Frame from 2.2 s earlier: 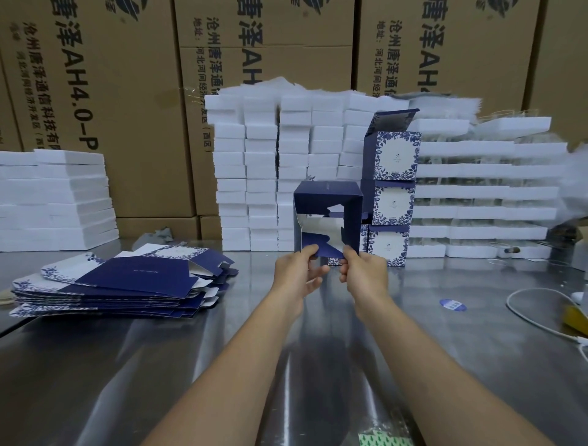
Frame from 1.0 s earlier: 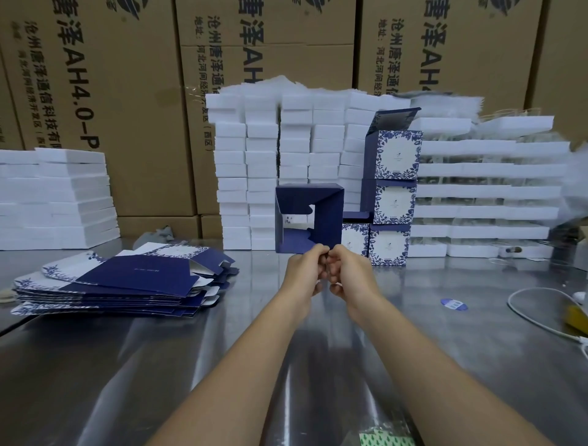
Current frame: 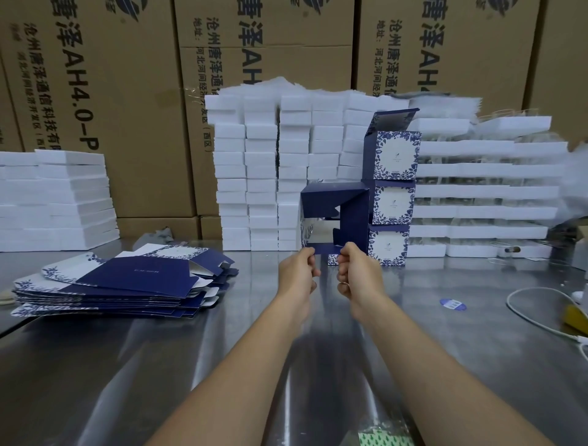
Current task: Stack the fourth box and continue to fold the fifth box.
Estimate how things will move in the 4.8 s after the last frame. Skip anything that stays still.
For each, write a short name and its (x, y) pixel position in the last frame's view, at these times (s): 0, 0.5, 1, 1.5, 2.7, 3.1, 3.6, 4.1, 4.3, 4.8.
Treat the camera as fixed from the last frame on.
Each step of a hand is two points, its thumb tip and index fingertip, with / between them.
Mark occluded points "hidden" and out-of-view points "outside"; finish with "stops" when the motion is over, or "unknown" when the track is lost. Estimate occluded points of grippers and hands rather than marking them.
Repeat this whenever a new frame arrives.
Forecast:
navy blue floral-print cardboard gift box: (334, 217) (327, 213) (332, 221) (334, 218) (323, 213) (323, 218) (326, 214) (330, 224) (341, 224) (334, 252)
left hand: (312, 255)/(312, 264) (329, 251)/(332, 267) (325, 261)/(334, 271) (315, 258)/(319, 266) (317, 257)/(322, 268) (322, 259)/(327, 272) (317, 257)/(324, 271) (308, 254)/(315, 268) (324, 264)/(329, 268) (310, 231)/(305, 246)
right hand: (340, 256)/(339, 261) (326, 255)/(325, 265) (334, 260)/(340, 268) (336, 262)/(339, 266) (333, 258)/(331, 265) (334, 261)/(331, 268) (336, 261)/(337, 269) (349, 243)/(352, 237) (377, 247)/(366, 254) (366, 236)/(360, 226)

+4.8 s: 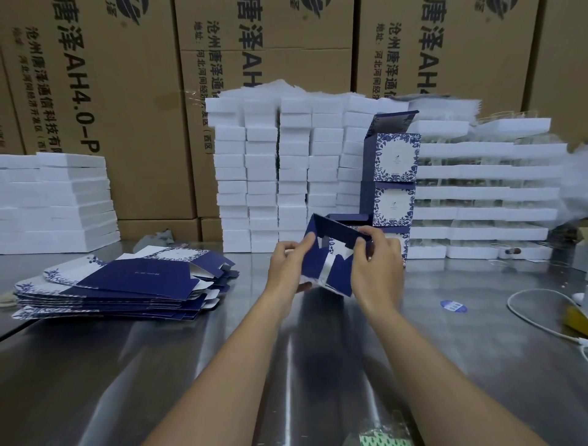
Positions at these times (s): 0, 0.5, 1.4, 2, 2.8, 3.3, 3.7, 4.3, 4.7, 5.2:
navy blue floral-print cardboard gift box: (334, 254) (323, 268) (318, 250) (324, 223) (315, 229) (327, 223) (337, 204) (331, 201) (335, 202) (331, 207)
left hand: (310, 233)/(306, 248) (314, 243)/(292, 242) (310, 242)/(285, 233) (299, 249)/(300, 206) (306, 248)/(281, 213) (313, 243)/(291, 208) (323, 239)/(320, 250) (323, 237)/(325, 254) (326, 243)/(330, 259) (321, 248)/(321, 262)
right hand: (366, 238)/(360, 228) (346, 245)/(342, 233) (332, 261)/(353, 216) (346, 230)/(341, 213) (327, 247)/(355, 240) (324, 248)/(323, 263) (333, 238)/(329, 254) (331, 244)/(327, 253) (334, 246)/(330, 256) (334, 250)/(332, 260)

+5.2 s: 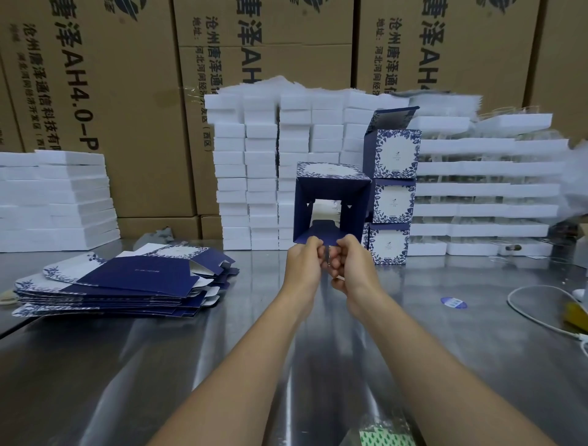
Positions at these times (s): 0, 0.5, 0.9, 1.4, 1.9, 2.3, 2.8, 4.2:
navy blue floral-print cardboard gift box: (331, 203) (330, 204) (333, 214) (331, 213) (322, 217) (324, 214) (332, 221) (322, 232)
left hand: (321, 245)/(321, 259) (324, 250)/(328, 265) (310, 253)/(313, 260) (304, 255)/(307, 263) (302, 253)/(302, 264) (313, 251)/(309, 262) (316, 253)/(320, 259) (307, 227)/(297, 233)
right hand: (334, 247)/(332, 257) (332, 251)/(329, 263) (340, 254)/(340, 261) (352, 255)/(352, 261) (345, 258)/(347, 262) (332, 252)/(331, 260) (347, 240)/(350, 230) (344, 261)/(333, 238)

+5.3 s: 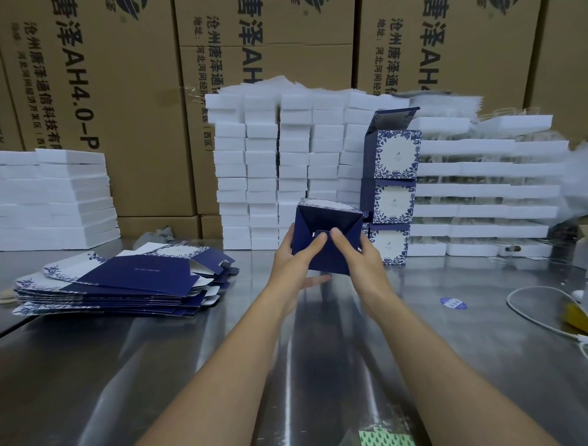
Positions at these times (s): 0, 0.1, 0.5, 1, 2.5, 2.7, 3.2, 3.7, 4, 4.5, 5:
navy blue floral-print cardboard gift box: (327, 236) (325, 234) (322, 241) (322, 243) (323, 241) (326, 240) (308, 241) (320, 242) (322, 253) (314, 253) (335, 257)
left hand: (326, 233)/(316, 223) (323, 234)/(309, 222) (317, 239)/(297, 231) (312, 234)/(295, 232) (310, 244)/(298, 233) (293, 223)/(300, 227) (282, 220)/(282, 220) (284, 217)/(293, 244) (270, 229)/(275, 240) (265, 230)/(270, 239) (282, 232)/(273, 245)
right hand: (332, 230)/(333, 226) (329, 238)/(337, 224) (332, 243)/(345, 227) (332, 242)/(347, 227) (334, 252)/(333, 236) (341, 230)/(335, 232) (353, 264)/(336, 229) (348, 228)/(351, 244) (369, 229)/(365, 245) (366, 234)/(373, 232) (327, 264)/(318, 263)

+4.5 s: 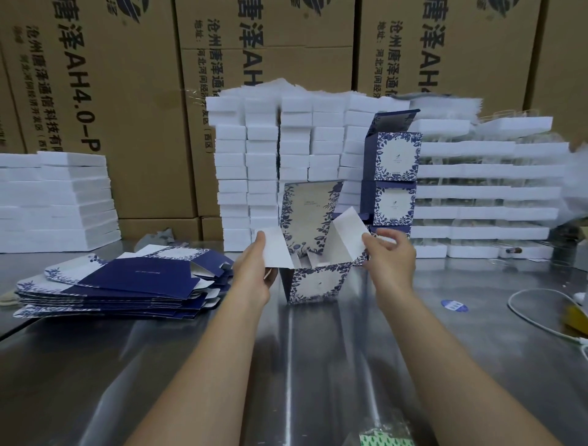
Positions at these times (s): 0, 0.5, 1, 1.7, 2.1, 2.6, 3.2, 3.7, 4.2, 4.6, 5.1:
navy blue floral-print cardboard gift box: (314, 256) (335, 259) (354, 266) (359, 252) (349, 248) (335, 263) (316, 219) (336, 208) (317, 210) (310, 213) (319, 211)
left hand: (266, 232)/(270, 241) (283, 234)/(274, 248) (319, 236)/(326, 251) (308, 225)/(318, 238) (330, 241)/(312, 221) (303, 255)/(304, 247) (304, 244)/(304, 252) (317, 234)/(332, 258) (305, 238)/(324, 259) (307, 240)/(325, 270) (304, 240)/(326, 258)
right hand: (367, 237)/(373, 234) (327, 266)/(319, 266) (336, 282)/(336, 275) (329, 227)/(331, 210) (338, 244)/(337, 222) (317, 266)/(319, 272) (311, 246)/(304, 272) (316, 242)/(315, 258) (321, 251)/(318, 263) (314, 251)/(319, 267) (326, 252)/(323, 264)

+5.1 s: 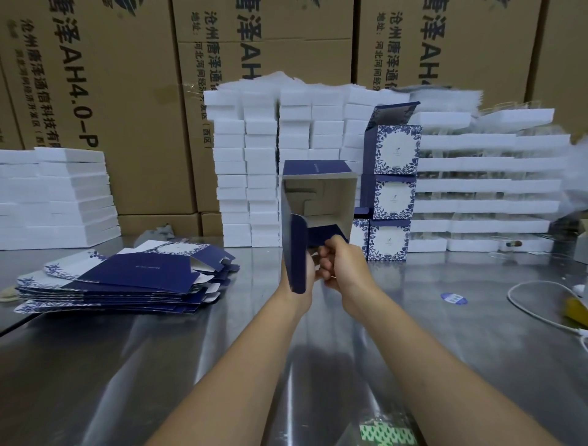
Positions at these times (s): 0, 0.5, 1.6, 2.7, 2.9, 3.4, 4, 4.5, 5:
navy blue floral-print cardboard gift box: (318, 204) (295, 204) (306, 227) (305, 232) (306, 233) (296, 235) (336, 233) (352, 206) (341, 202)
left hand: (304, 234)/(325, 252) (301, 233)/(326, 252) (279, 244)/(291, 250) (292, 205)/(303, 233) (303, 203)/(295, 230) (316, 207)/(278, 221) (347, 234)/(325, 207) (323, 235)/(333, 245) (306, 233)/(331, 251)
right hand: (325, 246)/(322, 257) (324, 247)/(323, 259) (377, 214)/(365, 199) (312, 235)/(330, 226) (335, 215)/(330, 241) (308, 234)/(322, 214) (336, 240)/(349, 237) (344, 232)/(332, 238) (312, 249)/(311, 259)

